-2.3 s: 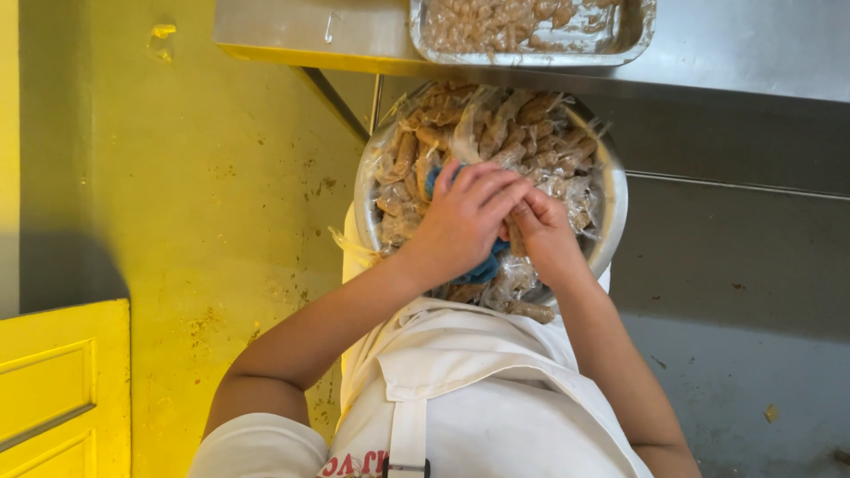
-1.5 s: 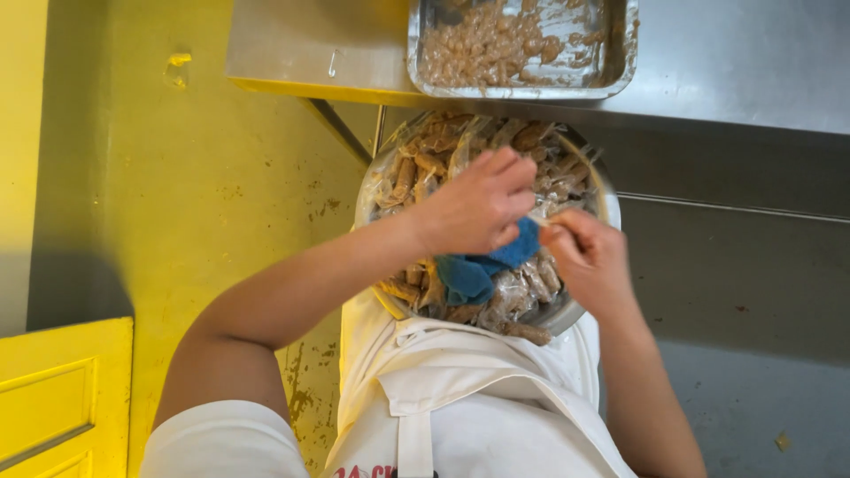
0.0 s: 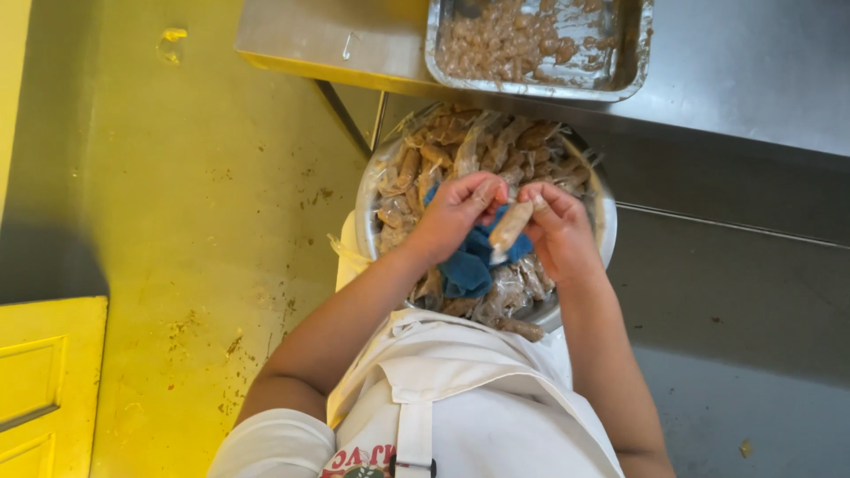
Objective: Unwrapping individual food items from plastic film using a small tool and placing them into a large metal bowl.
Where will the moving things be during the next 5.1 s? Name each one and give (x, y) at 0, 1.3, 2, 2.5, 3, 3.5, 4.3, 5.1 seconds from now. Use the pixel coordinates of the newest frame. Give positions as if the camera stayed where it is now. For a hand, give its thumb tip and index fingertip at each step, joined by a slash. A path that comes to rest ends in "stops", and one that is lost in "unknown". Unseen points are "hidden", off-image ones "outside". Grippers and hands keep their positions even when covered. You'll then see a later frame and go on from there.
blue cloth: (475, 259) (475, 259) (475, 259) (479, 242) (466, 248) (466, 268) stops
plastic-wrapped sausage: (510, 226) (510, 256) (520, 244) (502, 255) (509, 264) hidden hidden hidden
plastic-wrapped sausage: hidden hidden hidden hidden hidden (458, 174) (485, 240) (559, 208)
left hand: (498, 182)/(508, 197) (503, 254)/(503, 252) (511, 241)/(509, 239) (499, 255)/(494, 223) (482, 235)/(470, 186) unknown
right hand: (528, 192)/(522, 195) (507, 255)/(520, 253) (508, 246)/(502, 242) (505, 244)/(499, 245) (512, 244)/(503, 241) (463, 144)/(456, 144) (492, 210)/(479, 215) (560, 206)/(549, 216)

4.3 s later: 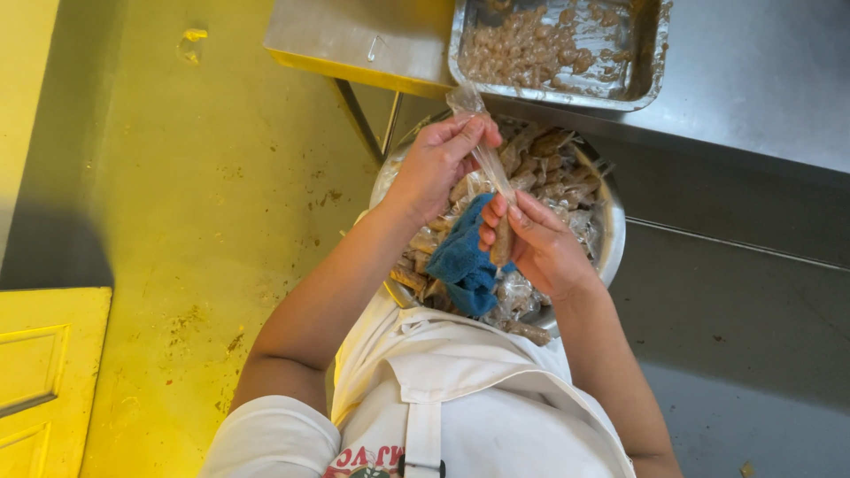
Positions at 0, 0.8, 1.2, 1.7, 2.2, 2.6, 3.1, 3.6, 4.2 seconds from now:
blue cloth: (466, 263) (466, 263) (466, 263) (466, 263) (466, 263) (466, 263) (466, 263) (490, 262) (500, 267)
plastic-wrapped sausage: (502, 236) (574, 210) (594, 233) (521, 177) (534, 218) (524, 236) (532, 222) (519, 268) (548, 218)
left hand: (475, 114)/(486, 126) (535, 189)/(537, 172) (446, 94)/(485, 55) (522, 204)/(533, 211) (528, 224)/(528, 213) (515, 236)/(511, 233) (524, 212)/(522, 211) (491, 255)/(487, 237) (554, 237)/(550, 210)
right hand: (510, 207)/(497, 212) (575, 208)/(564, 217) (599, 213)/(581, 225) (553, 175)/(549, 175) (535, 220)/(536, 216) (526, 235)/(538, 225) (530, 216)/(522, 212) (525, 252)/(518, 249) (571, 253)/(563, 253)

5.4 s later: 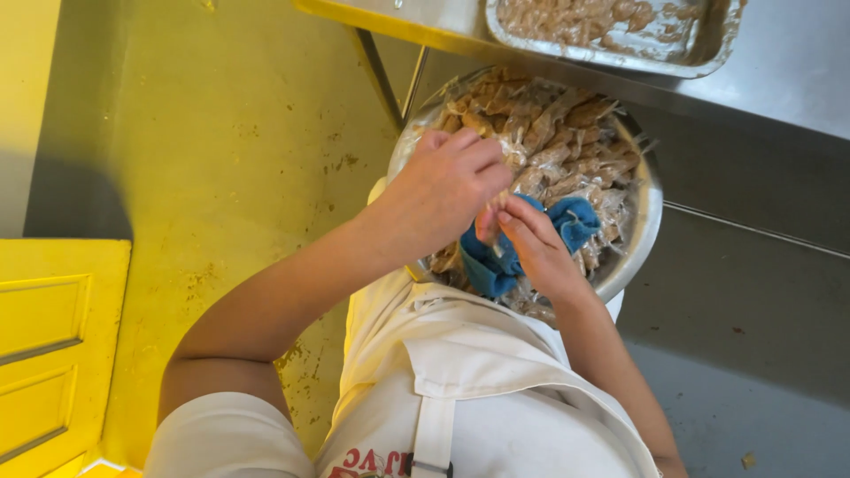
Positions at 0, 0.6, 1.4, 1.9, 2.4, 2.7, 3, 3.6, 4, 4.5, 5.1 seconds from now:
rectangular metal tray with meat scraps: (614, 17) (614, 17) (614, 17) outside outside outside stops
small metal pin: (398, 4) outside outside hidden hidden hidden outside stops
plastic-wrapped sausage: (494, 226) (536, 214) (587, 86) (561, 101) (550, 155) (564, 165) (557, 168) (553, 217) (569, 218) (552, 233) (542, 254)
left hand: (504, 211)/(493, 196) (416, 28)/outside outside (536, 30)/(555, 10) (513, 31)/(531, 21) outside (569, 131)/(569, 154) (559, 160)/(562, 172) (564, 218)/(569, 209) (556, 218)/(558, 210) (542, 188)/(547, 178)
right hand: (498, 212)/(481, 207) (542, 217)/(528, 231) (606, 57)/(589, 68) (605, 77)/(592, 76) (589, 122)/(576, 121) (583, 148)/(563, 160) (566, 174)/(548, 171) (585, 190)/(583, 190) (569, 215)/(568, 207) (564, 218)/(582, 207) (554, 227)/(542, 229)

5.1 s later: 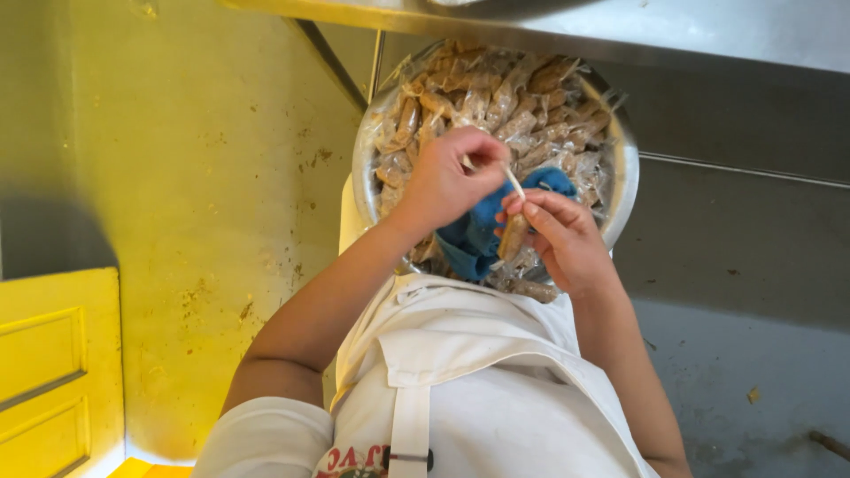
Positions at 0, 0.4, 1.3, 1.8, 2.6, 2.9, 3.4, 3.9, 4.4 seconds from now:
blue cloth: (489, 232) (511, 220) (493, 227) stops
plastic-wrapped sausage: hidden hidden (472, 175) (501, 166) (499, 191) (513, 156) (496, 163) (520, 143) (505, 152)
left hand: (503, 167)/(507, 155) (511, 221)/(509, 203) outside (517, 115)/(540, 116) (447, 100)/(440, 67) (509, 135)/(523, 137) (428, 25)/(434, 31) (342, 11)/outside (511, 114)/(499, 120)
right hand: (522, 206)/(510, 209) (512, 226)/(506, 235) (469, 165)/(482, 165) (519, 136)/(504, 147) (502, 166)/(485, 180) (504, 159)/(487, 154) (500, 161)/(488, 180) (521, 139)/(508, 141) (539, 118)/(531, 110)

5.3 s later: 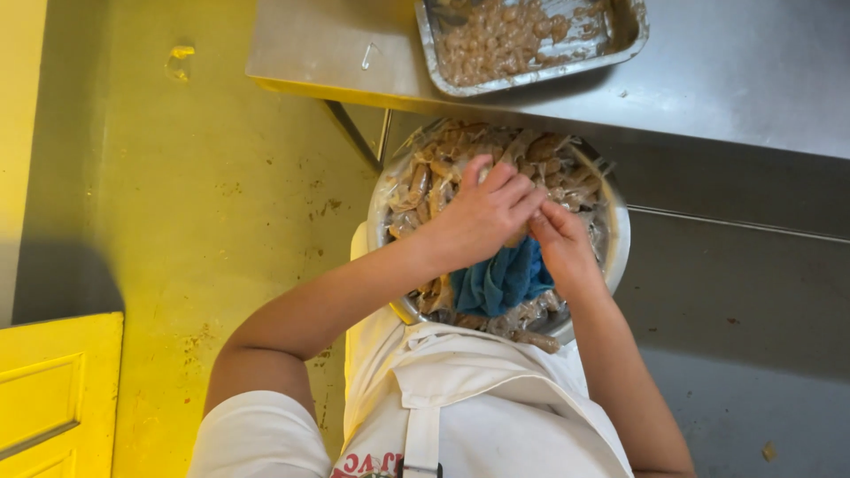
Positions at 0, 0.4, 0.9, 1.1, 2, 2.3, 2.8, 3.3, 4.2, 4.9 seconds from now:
blue cloth: (501, 278) (501, 278) (501, 278) (501, 278) (501, 278) (501, 278) (514, 277) (513, 281) (500, 302) (500, 302)
plastic-wrapped sausage: (523, 228) (571, 262) (527, 240) (528, 254) (529, 260) (559, 248) (567, 288) (518, 292) hidden hidden
plastic-wrapped sausage: hidden hidden hidden hidden hidden hidden hidden hidden (489, 162) (507, 245)
left hand: (531, 212)/(540, 198) (482, 144)/(480, 133) (531, 243)/(540, 233) (503, 222)/(513, 233) (531, 250)/(529, 242) (554, 242)/(549, 244) (526, 253)/(523, 243) (501, 262)/(503, 255) unknown
right hand: (533, 215)/(520, 210) (572, 249)/(563, 253) (523, 228)/(527, 230) (538, 217)/(531, 224) (537, 249)/(553, 239) (556, 243)/(556, 236) (566, 266)/(553, 266) (512, 292)/(508, 295) (490, 147)/(491, 144) (524, 187)/(520, 193)

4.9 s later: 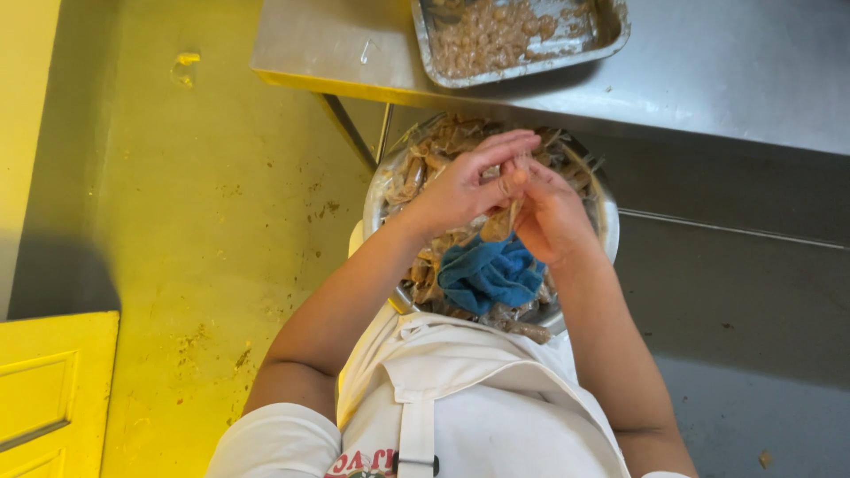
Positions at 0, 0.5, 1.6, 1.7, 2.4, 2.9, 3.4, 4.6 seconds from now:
small metal pin: (365, 52) (365, 52) (365, 52) (365, 52) (365, 52) (365, 52) (365, 52) (515, 170)
plastic-wrapped sausage: (498, 223) (480, 254) (537, 222) (560, 224) (522, 234) (498, 216) (502, 203) (513, 202)
left hand: (528, 177)/(539, 148) (459, 108)/(470, 143) (515, 225)/(515, 218) (518, 212)/(520, 200) (493, 188)/(511, 168) (494, 184)/(501, 212) (499, 210)/(510, 231) (498, 177)/(516, 170)
right hand: (515, 169)/(511, 174) (497, 220)/(488, 227) (540, 217)/(530, 224) (565, 220)/(554, 225) (528, 219)/(516, 213) (501, 227)/(491, 239) (535, 189)/(528, 192) (549, 191)/(542, 188)

